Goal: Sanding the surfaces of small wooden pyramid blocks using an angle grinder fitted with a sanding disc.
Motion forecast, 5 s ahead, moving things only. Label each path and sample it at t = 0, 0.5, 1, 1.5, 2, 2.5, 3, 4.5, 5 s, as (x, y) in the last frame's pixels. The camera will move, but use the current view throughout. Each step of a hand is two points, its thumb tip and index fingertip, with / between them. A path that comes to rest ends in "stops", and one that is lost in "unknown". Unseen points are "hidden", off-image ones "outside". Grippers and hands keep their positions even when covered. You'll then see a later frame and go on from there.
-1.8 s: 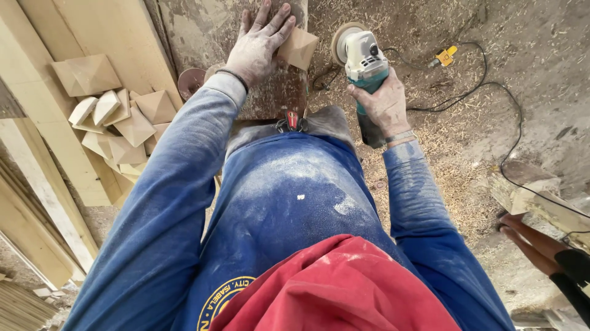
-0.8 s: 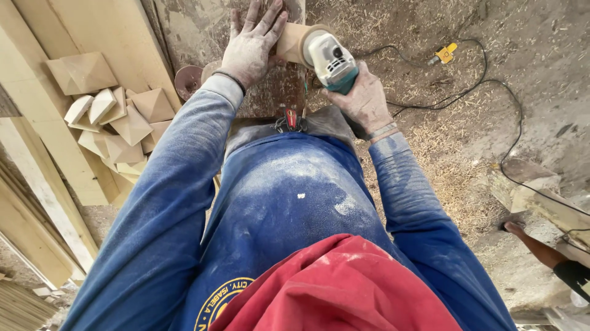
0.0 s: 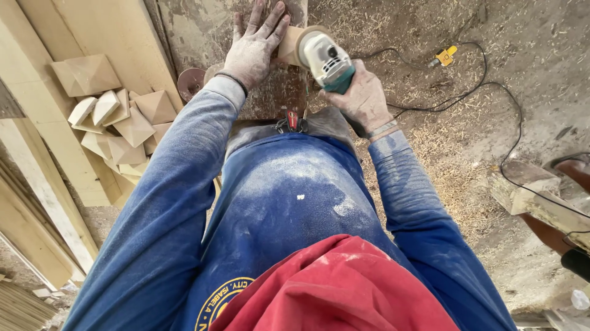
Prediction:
teal and white angle grinder: (330, 67) (363, 73) (364, 75) (357, 78) (316, 70) (315, 69) (319, 67) (328, 75) (327, 76)
left hand: (281, 62)/(287, 15) (282, 53)/(268, 3) (269, 53)/outside (279, 76)/(257, 19) (272, 63)/(276, 16) (270, 61)/(277, 15) (269, 59)/(277, 13) (280, 53)/(295, 14) (276, 55)/(294, 19)
right hand: (323, 94)/(348, 73) (347, 94)/(370, 80) (347, 97)/(371, 78) (341, 101)/(364, 82) (308, 97)/(333, 76) (307, 95)/(332, 75) (312, 94)/(336, 73) (320, 100)/(342, 79) (318, 100)/(345, 79)

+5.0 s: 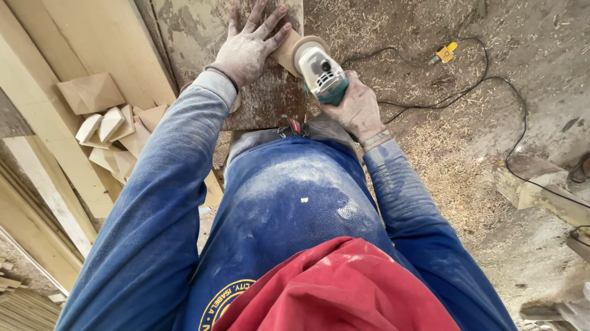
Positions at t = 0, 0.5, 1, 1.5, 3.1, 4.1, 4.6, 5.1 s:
teal and white angle grinder: (324, 79) (370, 84) (410, 109) (417, 128) (408, 160) (382, 130) (328, 116) (250, 87)
small wooden pyramid block: (287, 51) (292, 54) (256, 57) (156, 41) (153, 55) stops
small wooden pyramid block: hidden hidden hidden hidden hidden (214, 17) (250, 50) (256, 39)
left hand: (274, 61)/(290, 25) (276, 74)/(287, 22) (246, 83)/(229, 41) (136, 16)/outside unknown
right hand: (317, 103)/(342, 82) (354, 103)/(377, 88) (399, 117)/(408, 102) (409, 132)/(415, 120) (396, 164)/(402, 158) (368, 139)/(381, 122) (307, 134)/(337, 117) (246, 118)/(279, 90)

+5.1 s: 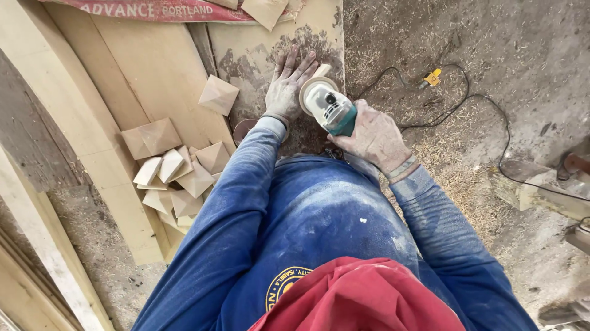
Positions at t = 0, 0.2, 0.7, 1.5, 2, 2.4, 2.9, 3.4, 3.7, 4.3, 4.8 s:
teal and white angle grinder: (332, 110) (344, 100) (331, 113) (331, 113) (372, 83) (401, 107) (362, 109) (361, 98) (360, 103) (389, 96) (393, 112)
small wooden pyramid block: (320, 73) (313, 77) (319, 74) (320, 73) (316, 76) (327, 83) (325, 77) (322, 79) (326, 78) (328, 82) (326, 84)
left hand: (312, 90)/(316, 60) (310, 87)/(316, 61) (314, 91)/(317, 60) (316, 91)/(318, 60) (317, 86)/(318, 60) (322, 93)/(323, 83) (325, 87)/(332, 61) (323, 88)/(331, 61) (323, 87)/(332, 62) (324, 88)/(331, 64) (326, 94)/(328, 68)
right hand: (330, 138)/(356, 111) (339, 130)/(369, 105) (331, 138)/(359, 114) (331, 141)/(359, 119) (358, 115)/(391, 98) (381, 128)/(403, 115) (350, 140)/(378, 117) (352, 128)/(384, 109) (352, 129)/(383, 112) (373, 126)/(401, 110) (375, 135)/(401, 119)

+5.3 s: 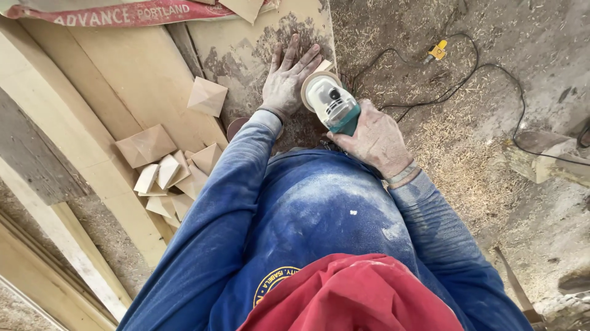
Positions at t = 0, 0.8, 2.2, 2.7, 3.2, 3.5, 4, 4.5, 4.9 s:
teal and white angle grinder: (336, 108) (406, 111) (418, 120) (421, 120) (420, 121) (420, 122) (431, 125) (445, 137) (442, 125)
small wooden pyramid block: (322, 68) (258, 49) outside stops
small wooden pyramid block: (243, 6) (243, 6) (259, 3) (246, 22) (253, 27) outside outside stops
left hand: (314, 84)/(320, 55) (265, 60)/(259, 57) (254, 8)/outside (231, 22)/(244, 13) (235, 24)/(235, 18) outside outside unknown
right hand: (330, 137)/(358, 114) (385, 132)/(407, 116) (396, 137)/(422, 126) (400, 137)/(425, 126) (398, 138)/(425, 128) (399, 138)/(420, 127) (409, 141)/(430, 131) (422, 147)/(440, 136) (420, 138)/(438, 129)

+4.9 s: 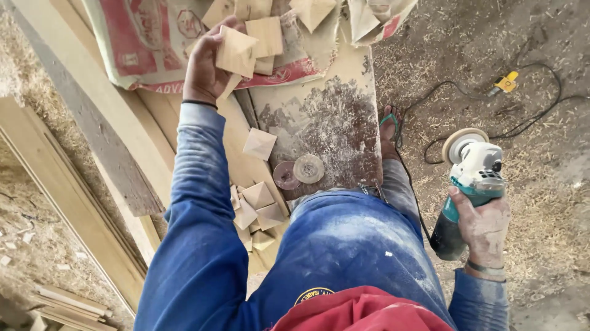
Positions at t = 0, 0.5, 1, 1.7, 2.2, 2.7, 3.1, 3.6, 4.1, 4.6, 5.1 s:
teal and white angle grinder: (477, 177) (472, 181) (480, 187) (480, 186) (441, 170) (371, 159) (366, 148) (353, 156) (383, 139) (367, 148) (356, 154)
small wooden pyramid block: (237, 52) (252, 82) (207, 56) (181, 74) stops
small wooden pyramid block: (265, 37) (265, 37) (265, 37) (264, 42) (338, 128) (349, 120) (346, 120) (352, 116) (347, 121) (347, 118) (353, 116)
left hand: (218, 37)/(237, 17) (242, 66)/(252, 57) (199, 35)/(178, 23) (244, 42)/(260, 45) (331, 137)/(334, 124) (344, 131)/(352, 107) (343, 130)/(350, 106) (346, 130)/(350, 104) stops
right hand: (452, 190)/(474, 180) (446, 193)/(466, 184) (454, 198)/(475, 186) (454, 197)/(475, 186) (419, 187)/(442, 173) (360, 186)/(388, 163) (358, 176)/(393, 160) (348, 182)/(380, 164) (367, 167)/(404, 151) (357, 177)/(392, 159) (353, 180)/(386, 163)

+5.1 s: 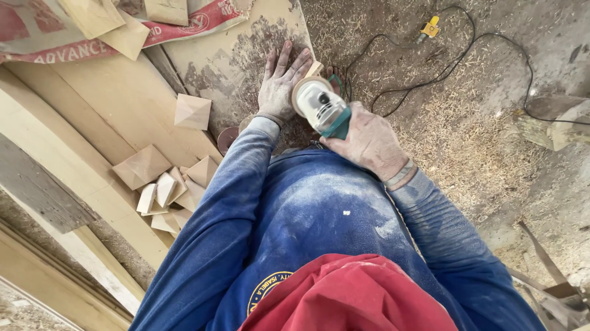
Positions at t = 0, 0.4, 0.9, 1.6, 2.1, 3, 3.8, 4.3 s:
teal and white angle grinder: (324, 110) (353, 82) (376, 90) (339, 106) (355, 84) (380, 81) (349, 104) (331, 100)
small wooden pyramid block: (313, 71) (308, 74) (304, 80) (319, 67) (312, 73) (314, 76) (302, 80) (298, 80)
left hand: (309, 85)/(310, 56) (310, 82)/(311, 56) (297, 88)/(294, 78) (316, 82)/(319, 52) (316, 80)/(316, 54) (312, 83)/(313, 56) (305, 87)/(304, 60) (301, 91)/(303, 60)
right hand: (326, 139)/(356, 116) (343, 118)/(379, 97) (359, 121)/(386, 98) (333, 135)/(365, 115) (345, 117)/(378, 95) (363, 112)/(393, 90) (341, 135)/(365, 110) (327, 133)/(358, 106)

